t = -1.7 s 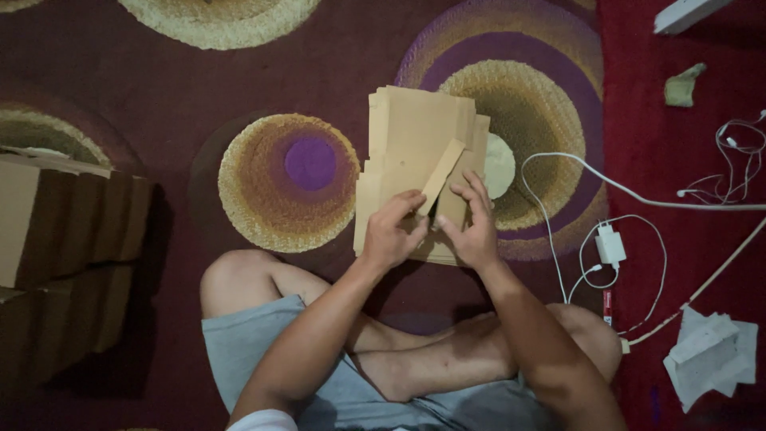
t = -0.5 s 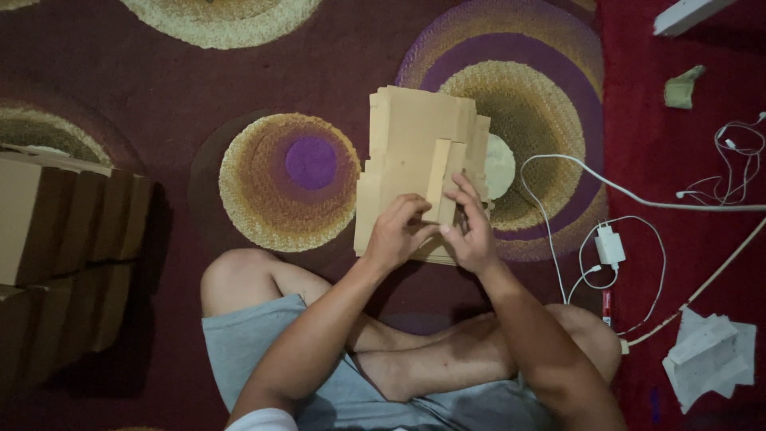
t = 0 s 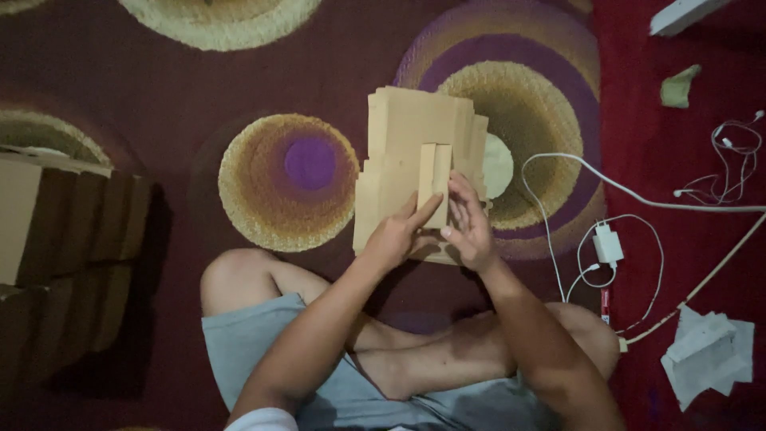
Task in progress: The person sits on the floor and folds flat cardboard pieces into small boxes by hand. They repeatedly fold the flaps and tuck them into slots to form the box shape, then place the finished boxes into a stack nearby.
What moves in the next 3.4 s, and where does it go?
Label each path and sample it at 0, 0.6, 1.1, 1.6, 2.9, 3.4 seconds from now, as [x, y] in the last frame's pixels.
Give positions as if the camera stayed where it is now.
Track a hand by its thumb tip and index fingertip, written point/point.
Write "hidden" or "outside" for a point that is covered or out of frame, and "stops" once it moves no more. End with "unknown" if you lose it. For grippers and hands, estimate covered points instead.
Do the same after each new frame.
small folded cardboard box: [434, 184] [423, 197] [155, 135] outside outside outside
die-cut cardboard box blank with two holes: [406, 156] [406, 156] [406, 156] [406, 156] [421, 177] [423, 174]
left hand: [437, 242]/[442, 197] [431, 243]/[404, 191] [187, 229]/[137, 186] outside [382, 213]/[360, 194] [375, 191]/[371, 206]
right hand: [439, 232]/[448, 184] [419, 251]/[423, 204] [421, 240]/[429, 205] [428, 243]/[432, 210] [454, 220]/[475, 192] [453, 225]/[476, 196]

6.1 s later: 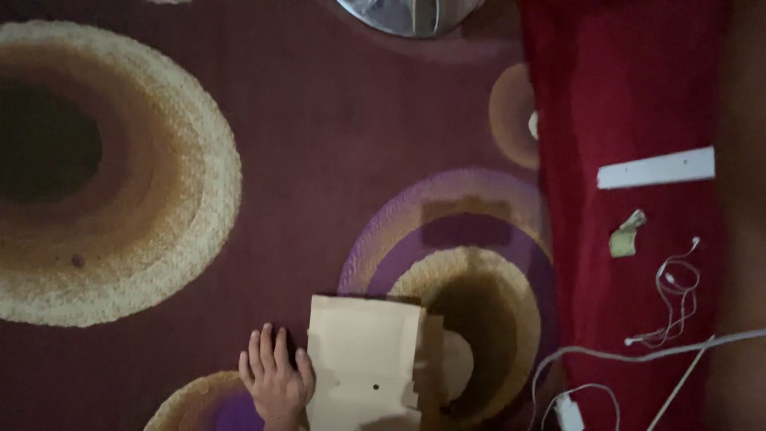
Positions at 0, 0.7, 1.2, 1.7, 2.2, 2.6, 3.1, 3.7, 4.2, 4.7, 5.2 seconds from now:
die-cut cardboard box blank with two holes: [361, 374] [361, 374] [361, 374] [361, 374] [340, 324] [376, 357] [356, 392] [353, 397] [351, 409] [353, 413] [349, 417]
left hand: [298, 348]/[281, 328] [305, 329]/[289, 311] [291, 361]/[274, 341] [258, 359]/[259, 339] [280, 366]/[266, 345] outside outside outside outside outside outside

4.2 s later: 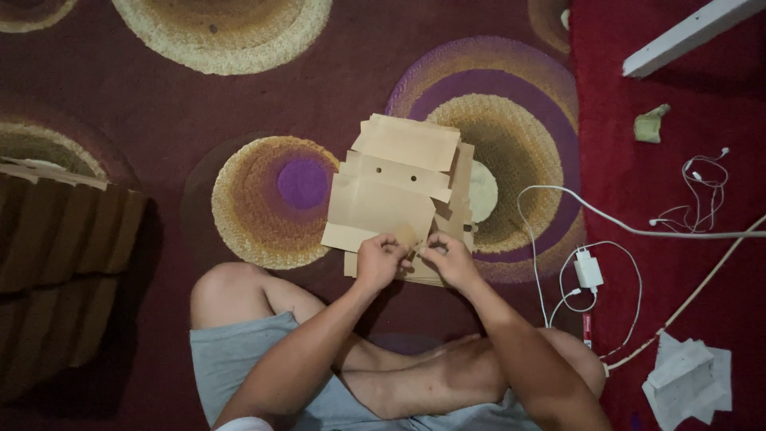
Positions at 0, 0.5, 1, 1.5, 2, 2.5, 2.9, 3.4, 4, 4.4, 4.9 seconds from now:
die-cut cardboard box blank with two holes: [393, 188] [394, 189] [391, 190] [383, 191] [377, 192] [386, 193] [380, 202] [367, 210] [385, 199] [414, 184] [411, 180]
left hand: [409, 249]/[407, 249] [414, 251]/[412, 246] [417, 255]/[415, 245] [419, 254]/[416, 242] [418, 250]/[415, 239] [414, 253]/[417, 249] [412, 257]/[414, 258] [408, 254]/[408, 249] [428, 257]/[430, 238] [392, 225]/[376, 213] [387, 231]/[375, 217]
right hand: [421, 251]/[425, 248] [420, 249]/[427, 249] [420, 249]/[428, 250] [419, 244]/[422, 244] [422, 245]/[420, 244] [418, 249]/[426, 231] [415, 257]/[424, 235] [412, 255]/[414, 241] [435, 229]/[440, 232] [464, 218]/[468, 220] [418, 253]/[433, 220]

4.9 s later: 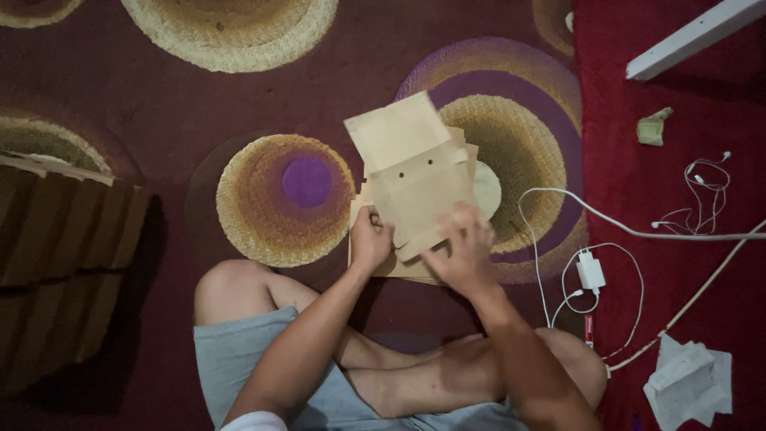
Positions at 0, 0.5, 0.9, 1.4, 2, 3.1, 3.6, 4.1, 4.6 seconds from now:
die-cut cardboard box blank with two holes: [414, 177] [425, 173] [432, 173] [437, 173] [432, 173] stops
left hand: [390, 227]/[378, 214] [393, 222]/[387, 214] [403, 232]/[398, 211] [406, 234]/[402, 206] [414, 240]/[409, 221] [411, 239]/[409, 226] [415, 239]/[413, 225] [412, 235]/[410, 222] [417, 236]/[415, 228]
right hand: [421, 250]/[437, 217] [420, 248]/[424, 250] [435, 237]/[438, 234] [428, 240]/[433, 234] [422, 243]/[427, 237] stops

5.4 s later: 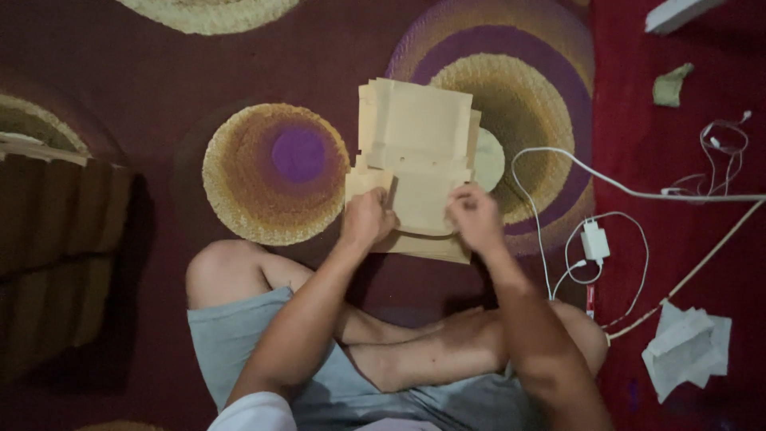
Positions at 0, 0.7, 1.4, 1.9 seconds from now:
die-cut cardboard box blank with two holes: [418, 163] [422, 167] [378, 194] [383, 192]
left hand: [389, 214]/[387, 212] [398, 202]/[389, 190] [405, 196]/[407, 186] [414, 209]/[417, 200]
right hand: [449, 205]/[450, 197] [455, 216]/[470, 184] [429, 222]/[432, 216] [425, 208]/[427, 212]

